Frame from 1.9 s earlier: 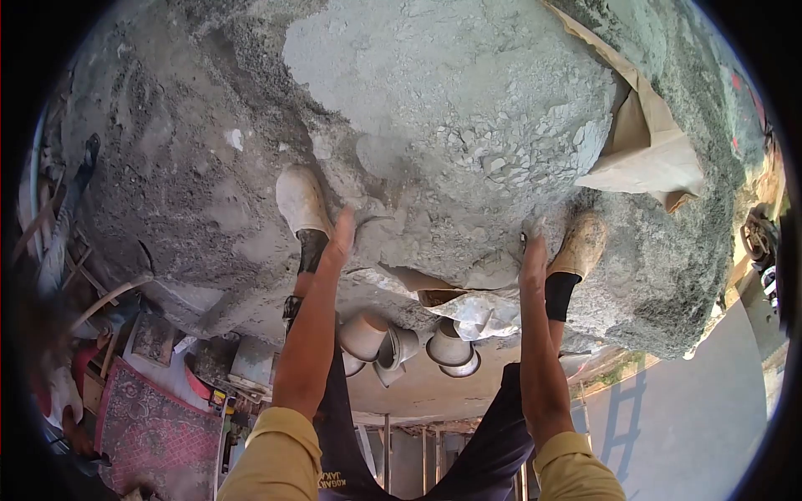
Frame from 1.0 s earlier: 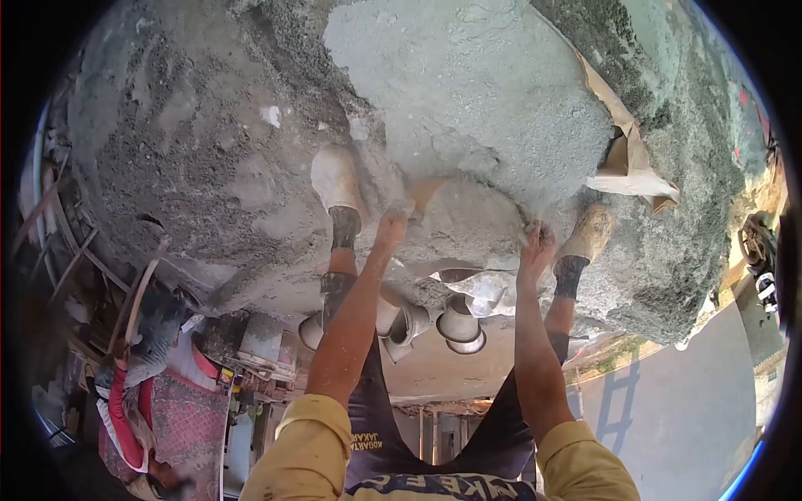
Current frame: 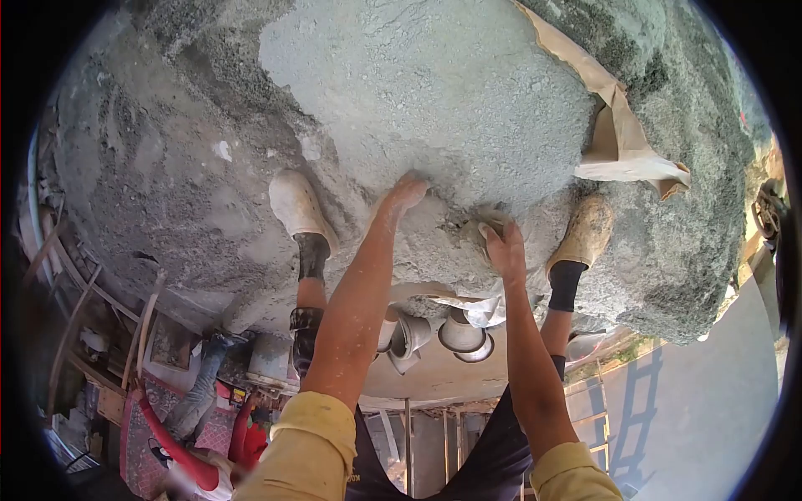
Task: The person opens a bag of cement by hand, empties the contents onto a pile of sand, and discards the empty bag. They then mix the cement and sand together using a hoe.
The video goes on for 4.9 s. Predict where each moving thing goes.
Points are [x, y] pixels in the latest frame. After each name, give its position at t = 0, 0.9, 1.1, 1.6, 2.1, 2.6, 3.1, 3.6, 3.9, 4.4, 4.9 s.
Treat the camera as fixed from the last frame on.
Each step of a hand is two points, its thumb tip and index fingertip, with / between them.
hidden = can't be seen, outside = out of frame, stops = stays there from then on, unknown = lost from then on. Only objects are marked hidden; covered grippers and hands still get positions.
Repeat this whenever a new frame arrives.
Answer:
open brown paper cement bag with green print: [445, 235] [435, 241] [430, 246] [425, 256] [421, 255] [420, 255] [419, 255] [423, 252] [425, 251] [424, 259] [370, 454]
left hand: [427, 187]/[424, 182] [420, 213]/[417, 200] [423, 209]/[422, 200] [423, 199]/[423, 192] [422, 211]/[423, 206] [438, 226]/[436, 221] [436, 234]/[434, 227] [447, 243]/[447, 232] [435, 266]/[442, 256] [438, 280]/[438, 261] [227, 256]/[223, 234]
right hand: [494, 226]/[492, 217] [481, 221]/[484, 226] [478, 216]/[481, 218] [473, 212]/[479, 214] [470, 210]/[471, 208] [439, 213]/[435, 205] [443, 212]/[443, 208] [456, 205]/[449, 197] [458, 208]/[450, 195] [499, 237]/[494, 223] [575, 449]/[581, 438]

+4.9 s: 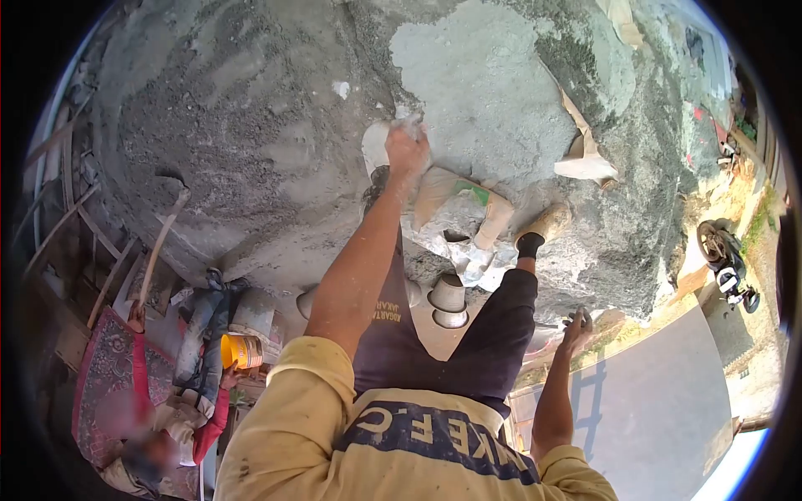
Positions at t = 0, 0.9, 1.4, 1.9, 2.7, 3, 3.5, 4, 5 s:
left hand: [423, 134]/[415, 125] [383, 369]/[378, 363] [389, 368]/[388, 364] [340, 365]/[339, 361] [352, 356]/[349, 350] [355, 357]/[354, 352] [362, 370]/[361, 364] [368, 360]/[367, 356] [407, 268]/[398, 259]
right hand: [578, 306]/[579, 305] [652, 302]/[660, 292] [587, 296]/[594, 284] [450, 313]/[459, 298] [458, 307]/[467, 292] [469, 305]/[476, 291] [489, 307]/[496, 293] [550, 309]/[551, 295] [486, 274]/[495, 270]

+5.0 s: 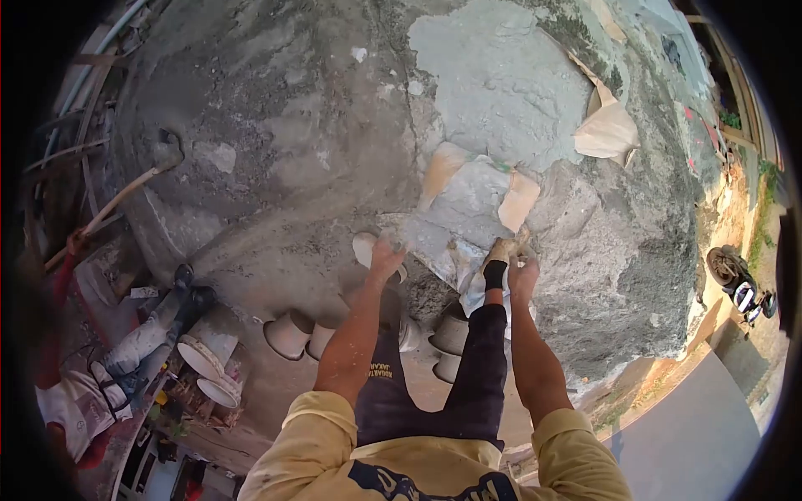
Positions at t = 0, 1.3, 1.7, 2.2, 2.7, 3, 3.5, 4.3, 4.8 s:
open brown paper cement bag with green print: [476, 198] [468, 191] [445, 208] [371, 294] [214, 253] [110, 55] hidden hidden hidden
left hand: [407, 245]/[396, 236] [415, 180]/[421, 178] [388, 210]/[399, 205] [302, 306]/[317, 295] [155, 251]/[175, 236] [78, 129]/[102, 107] unknown
right hand: [515, 257]/[525, 252] [544, 206]/[537, 202] [528, 218]/[521, 221] [493, 273]/[495, 276] [409, 182]/[391, 181] outside unknown

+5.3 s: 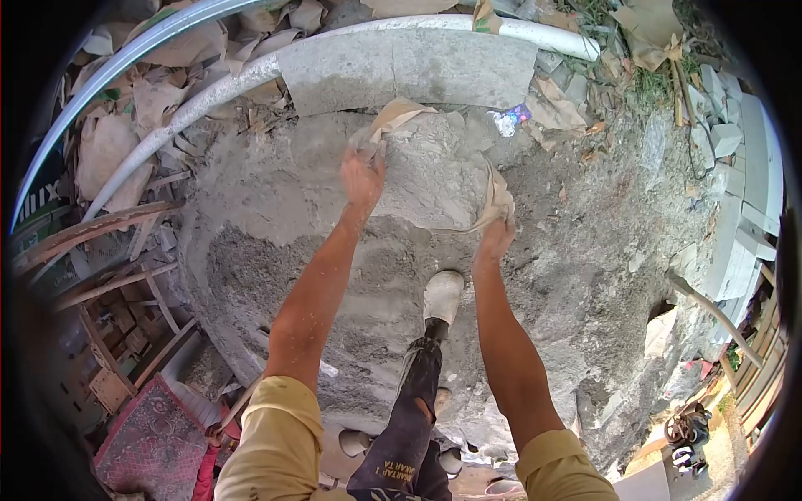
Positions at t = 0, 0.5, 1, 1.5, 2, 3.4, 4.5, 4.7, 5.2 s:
open brown paper cement bag with green print: [436, 169] [433, 167] [425, 170] [431, 171] [429, 170] [433, 175] [420, 202] stops
left hand: [384, 149]/[378, 142] [409, 153]/[399, 157] [391, 160]/[382, 159] [379, 151]/[384, 141] [385, 143]/[385, 139] [399, 168]/[393, 161] [459, 490]/[457, 486] outside [541, 443]/[541, 439]
right hand: [505, 210]/[499, 206] [480, 206]/[484, 200] [470, 207]/[477, 204] [491, 215]/[492, 207] [504, 190]/[494, 178] [522, 193]/[517, 188] [652, 206]/[654, 201] [621, 193]/[627, 193] [357, 305]/[360, 286]

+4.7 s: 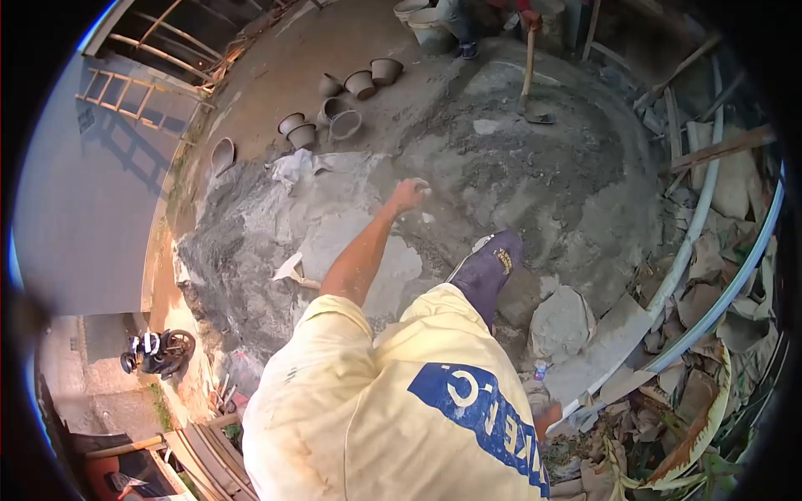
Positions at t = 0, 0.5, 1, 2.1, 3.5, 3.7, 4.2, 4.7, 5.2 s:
left hand: [427, 194]/[424, 187] [389, 288]/[389, 288] [358, 247]/[359, 249] [439, 373]/[439, 372] [430, 411]/[431, 407] [422, 436]/[422, 433] [394, 470]/[395, 466] [450, 462]/[454, 460] [352, 484]/[352, 488]
right hand: [552, 403]/[547, 405] [586, 304]/[583, 301] [590, 195]/[585, 195] [551, 188]/[547, 187] [542, 206]/[542, 208] [512, 236]/[515, 237] [396, 295]/[395, 293] [401, 296]/[402, 295] [387, 331]/[389, 331]

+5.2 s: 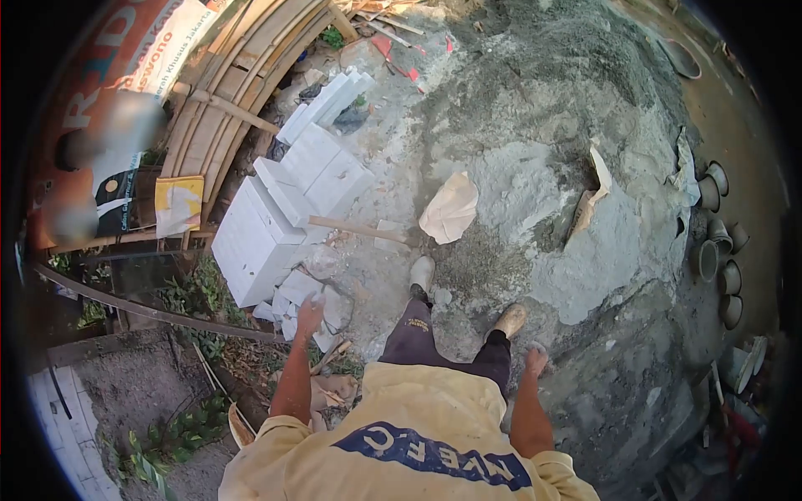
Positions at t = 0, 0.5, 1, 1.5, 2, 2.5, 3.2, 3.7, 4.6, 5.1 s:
long torn strip of brown bag paper: [593, 194] [593, 194] [593, 194] [593, 194] [593, 194] [593, 194] [593, 194] [593, 194] [608, 181] [565, 171]
broad torn piece of brown bag paper: [449, 208] [449, 208] [449, 197] [411, 218] [355, 236] [274, 280] [304, 284] stops
left hand: [322, 301]/[314, 293] [323, 206]/[315, 201] [323, 217]/[319, 219] [317, 227]/[323, 233] [309, 255]/[317, 246] [249, 295]/[241, 293] [323, 337]/[328, 337] [283, 228]/[285, 231] unknown
right hand: [532, 345]/[531, 342] [442, 259]/[442, 261] [434, 211]/[432, 212] [386, 225]/[384, 224] [393, 294]/[395, 300] [565, 414]/[560, 412] [557, 350]/[555, 351] [563, 240]/[561, 248] [590, 203]/[588, 213] [561, 195]/[562, 205]

